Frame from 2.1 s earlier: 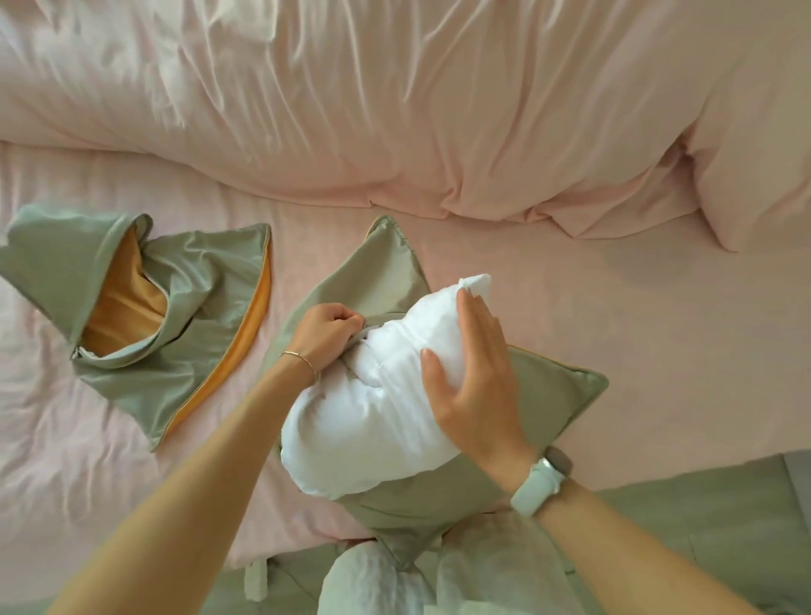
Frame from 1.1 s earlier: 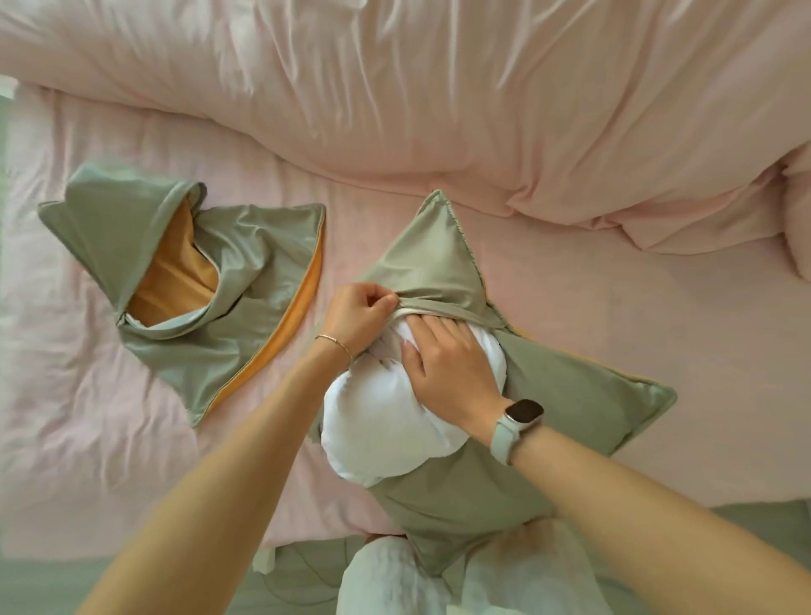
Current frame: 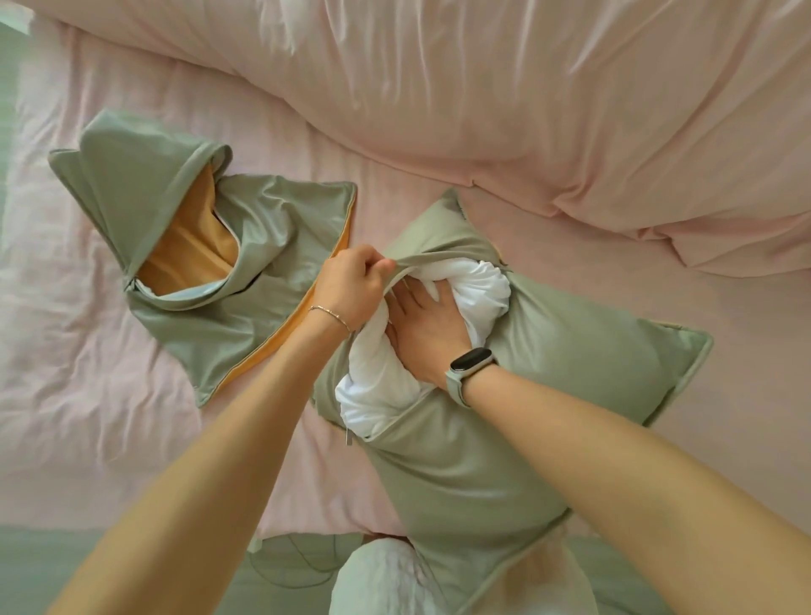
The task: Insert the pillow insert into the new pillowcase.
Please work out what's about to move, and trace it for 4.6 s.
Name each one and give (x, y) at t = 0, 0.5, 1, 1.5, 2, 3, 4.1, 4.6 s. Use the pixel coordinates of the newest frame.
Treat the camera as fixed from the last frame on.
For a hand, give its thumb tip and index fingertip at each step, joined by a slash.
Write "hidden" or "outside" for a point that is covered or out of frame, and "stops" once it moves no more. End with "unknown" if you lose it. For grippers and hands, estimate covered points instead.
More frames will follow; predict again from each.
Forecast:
white pillow insert: (387, 361) (451, 417) (464, 381) (479, 336) (469, 327) (484, 327) (463, 329) (491, 349)
green pillowcase with orange back: (507, 380) (487, 453) (514, 421) (506, 407) (516, 394) (483, 439) (487, 440) (472, 450)
left hand: (385, 252)/(383, 265) (405, 338)/(390, 324) (410, 369)/(365, 311) (430, 354)/(411, 308) (422, 338)/(400, 286) (376, 365)/(370, 350) (359, 342)/(371, 345) (316, 366)/(305, 365)
right hand: (391, 318)/(397, 293) (471, 376)/(468, 368) (467, 452)/(453, 436) (471, 427)/(466, 415) (470, 412)/(461, 401) (417, 402)/(414, 361) (395, 404)/(394, 382) (401, 392)/(437, 413)

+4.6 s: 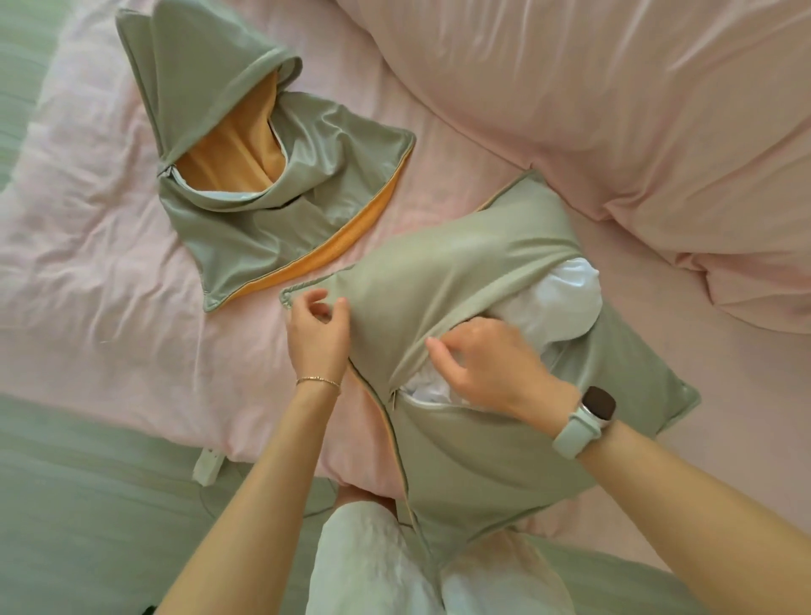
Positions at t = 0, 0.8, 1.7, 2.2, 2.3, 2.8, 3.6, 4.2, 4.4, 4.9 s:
white pillow insert: (526, 317) (512, 382) (509, 292) (465, 291) (474, 288) (466, 294) (522, 413) (510, 388) (501, 354) (506, 323)
green pillowcase with orange back: (482, 412) (507, 337) (551, 370) (533, 362) (518, 363) (530, 374) (534, 352) (503, 344) (498, 346) (535, 369)
left hand: (341, 295)/(330, 292) (423, 249)/(413, 228) (559, 186)/(551, 195) (526, 165)/(530, 188) (529, 169)/(528, 185) (538, 196)/(547, 210) (575, 288)/(536, 198) (528, 274)/(499, 250) (517, 237)/(478, 226) (587, 262)/(572, 255)
right hand: (428, 334)/(457, 366) (526, 224)/(522, 185) (546, 270)/(552, 232) (500, 243)/(512, 220) (509, 251)/(528, 222) (487, 278)/(495, 233) (611, 279)/(633, 234) (593, 278)/(635, 252) (572, 249)/(605, 250) (603, 304)/(591, 290)

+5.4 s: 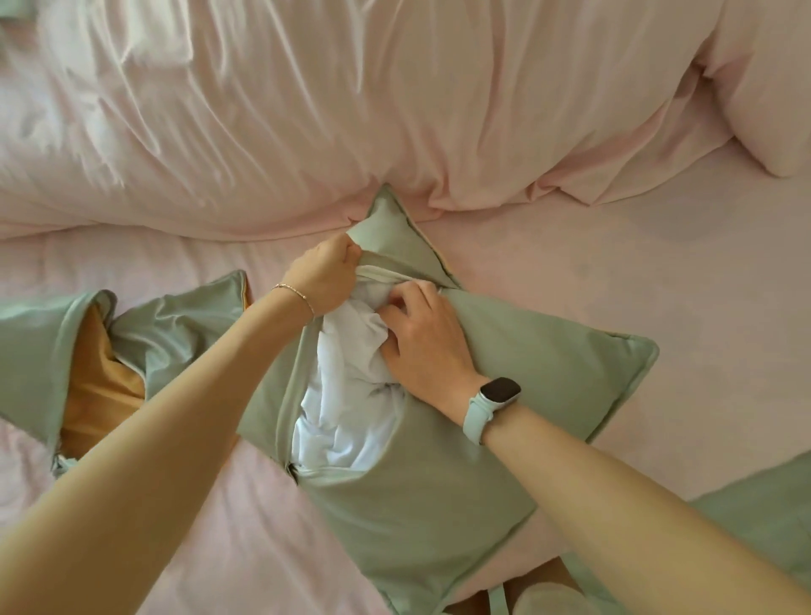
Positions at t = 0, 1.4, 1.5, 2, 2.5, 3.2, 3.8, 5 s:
white pillow insert: (355, 380) (343, 374) (339, 374) (376, 352) (399, 325) (395, 335) (396, 337) (384, 342)
green pillowcase with orange back: (431, 418) (416, 424) (416, 431) (437, 414) (429, 402) (426, 404) (419, 405) (428, 402)
left hand: (359, 241)/(352, 259) (360, 231)/(353, 242) (357, 234)/(352, 250) (386, 263)/(378, 245) (365, 285)/(362, 291) (380, 299)/(368, 297) (355, 314)/(355, 317) (369, 280)/(364, 265)
right hand: (386, 323)/(389, 329) (376, 320)/(387, 338) (376, 340)/(381, 350) (414, 291)/(452, 245) (469, 262)/(477, 256) (418, 288)/(416, 288) (410, 286)/(430, 251) (427, 259)/(432, 244)

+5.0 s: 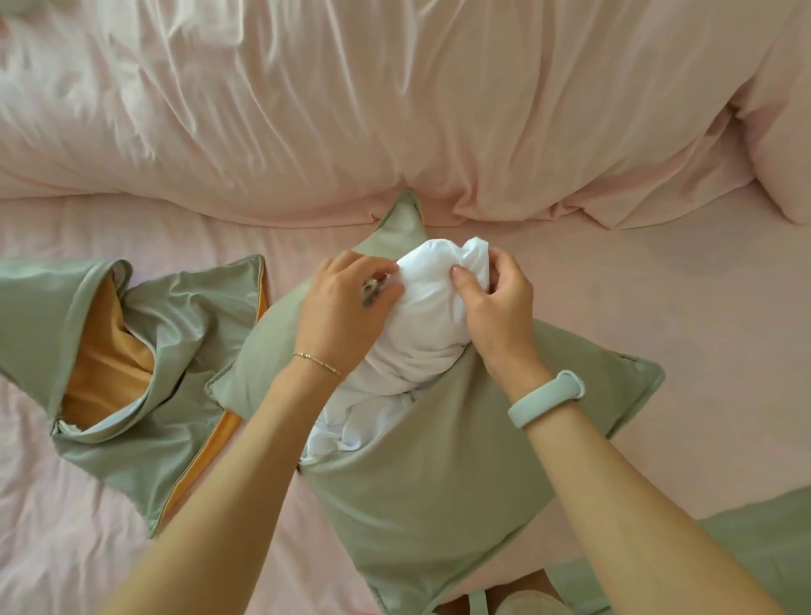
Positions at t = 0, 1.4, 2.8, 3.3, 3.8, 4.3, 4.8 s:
white pillow insert: (405, 342) (378, 357) (348, 330) (349, 337) (346, 323) (311, 315) (329, 319)
green pillowcase with orange back: (444, 406) (437, 408) (420, 379) (431, 384) (421, 385) (411, 350) (413, 348)
left hand: (398, 280)/(393, 265) (373, 269)/(364, 274) (385, 204)/(368, 209) (384, 220)/(357, 225) (374, 222)/(373, 235) (331, 184)/(319, 198) (346, 195)/(340, 202)
right hand: (457, 266)/(464, 253) (432, 285)/(432, 285) (372, 270)/(373, 250) (378, 285)/(381, 294) (369, 268)/(353, 238) (310, 256)/(321, 224) (327, 266)/(338, 261)

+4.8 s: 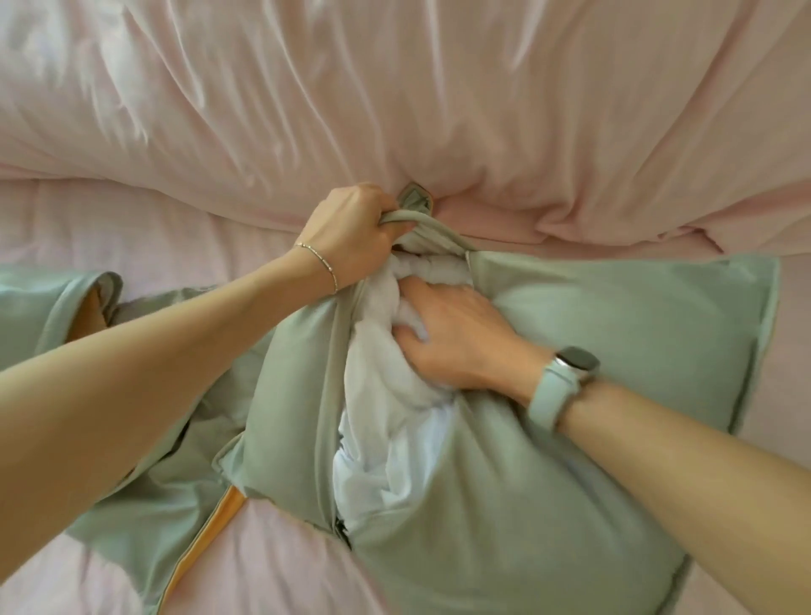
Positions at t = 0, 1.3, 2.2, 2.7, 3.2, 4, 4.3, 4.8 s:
white pillow insert: (387, 387) (417, 423) (354, 396) (353, 380) (370, 400) (355, 372) (403, 436) (509, 578)
green pillowcase with orange back: (494, 425) (511, 477) (478, 411) (479, 383) (497, 414) (482, 377) (513, 427) (622, 481)
left hand: (411, 210)/(399, 215) (412, 275)/(408, 285) (332, 205)/(319, 226) (332, 211)/(320, 245) (358, 203)/(348, 213) (345, 201)/(341, 229) (387, 257)/(386, 268) (391, 445)/(417, 445)
right hand: (387, 314)/(398, 303) (468, 344)/(449, 308) (338, 318)/(345, 307) (323, 264)/(338, 226) (370, 297)/(359, 255) (320, 261)/(334, 214) (375, 324)/(382, 284) (471, 512)/(438, 473)

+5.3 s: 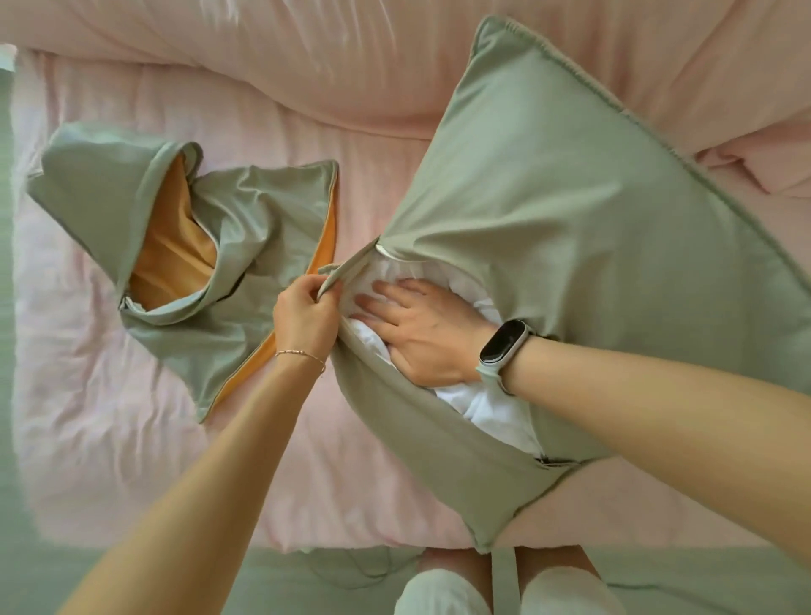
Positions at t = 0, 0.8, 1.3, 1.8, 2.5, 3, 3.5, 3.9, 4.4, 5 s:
white pillow insert: (456, 387) (449, 378) (425, 393) (464, 362) (553, 326) (445, 352) (433, 338) (493, 253) (400, 304) (446, 347)
green pillowcase with orange back: (545, 304) (522, 277) (513, 285) (531, 288) (533, 358) (493, 388) (489, 381) (490, 359) (466, 347) (467, 362)
left hand: (333, 280)/(341, 281) (330, 274)/(337, 283) (343, 291)/(351, 301) (359, 267)/(359, 260) (342, 334)/(355, 310) (397, 373)/(370, 354) (340, 340)/(352, 340) (351, 261)/(345, 262) (316, 266)/(323, 267) (345, 265)/(366, 267)
right hand: (370, 335)/(362, 313) (380, 344)/(403, 345) (351, 312)/(346, 293) (375, 297)/(360, 281) (438, 373)/(500, 401) (465, 339)/(442, 327) (465, 346)/(408, 325) (402, 316)/(404, 279) (407, 277)/(386, 239) (437, 319)/(453, 336)

